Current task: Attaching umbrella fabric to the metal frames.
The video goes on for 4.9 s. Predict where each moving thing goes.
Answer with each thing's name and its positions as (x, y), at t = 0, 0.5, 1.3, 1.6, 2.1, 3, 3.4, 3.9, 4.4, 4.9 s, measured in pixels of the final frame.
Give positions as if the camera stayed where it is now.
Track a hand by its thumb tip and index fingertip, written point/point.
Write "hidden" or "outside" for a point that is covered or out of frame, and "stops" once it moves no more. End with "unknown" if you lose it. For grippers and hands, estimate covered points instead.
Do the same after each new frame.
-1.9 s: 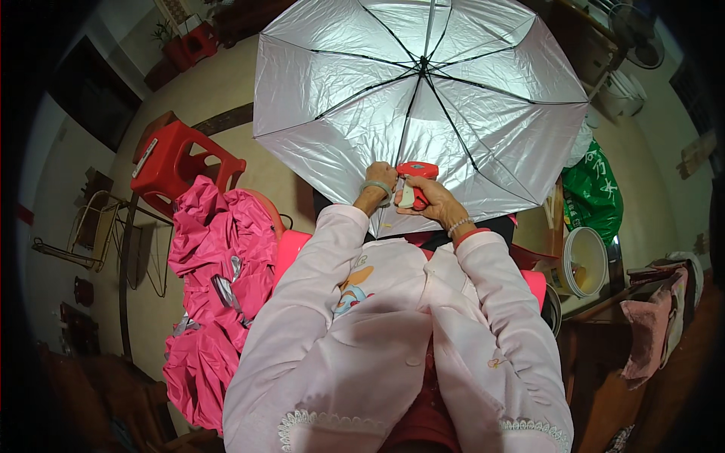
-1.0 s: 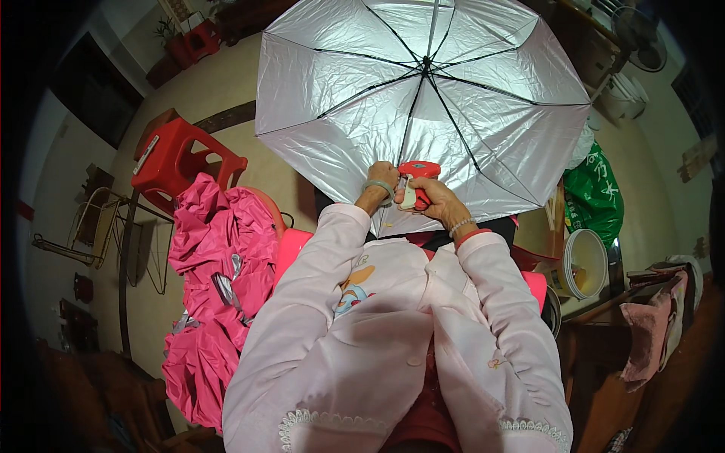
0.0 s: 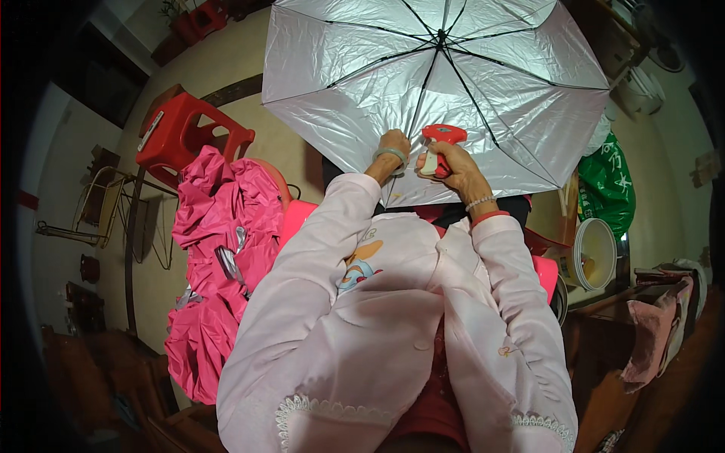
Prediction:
red tagging gun: (443, 140) (485, 100) (462, 120) (481, 121) (479, 134) (435, 138) (431, 141) (430, 144) (433, 148) (436, 147)
left hand: (406, 139)/(403, 143) (376, 119)/(373, 122) (401, 133)/(395, 131) (394, 130)/(389, 128) (411, 144)/(405, 144) (404, 138)/(409, 136) (403, 137)/(407, 132) (403, 138)/(408, 135) (403, 143)/(401, 149) (408, 138)/(409, 145)
right hand: (432, 146)/(428, 145) (476, 118)/(481, 119) (460, 140)/(463, 143) (474, 136)/(476, 139) (468, 138)/(464, 138) (422, 144)/(419, 142) (418, 150)/(414, 149) (417, 151)/(413, 149) (426, 147)/(419, 147) (427, 146)/(420, 147)

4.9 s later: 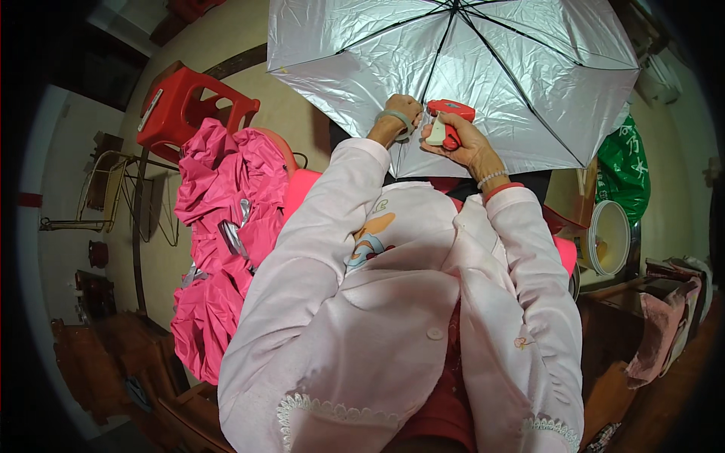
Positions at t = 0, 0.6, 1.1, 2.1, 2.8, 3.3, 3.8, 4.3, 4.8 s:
open silver umbrella: (453, 51) (451, 53) (450, 55) (454, 38) (456, 29) stops

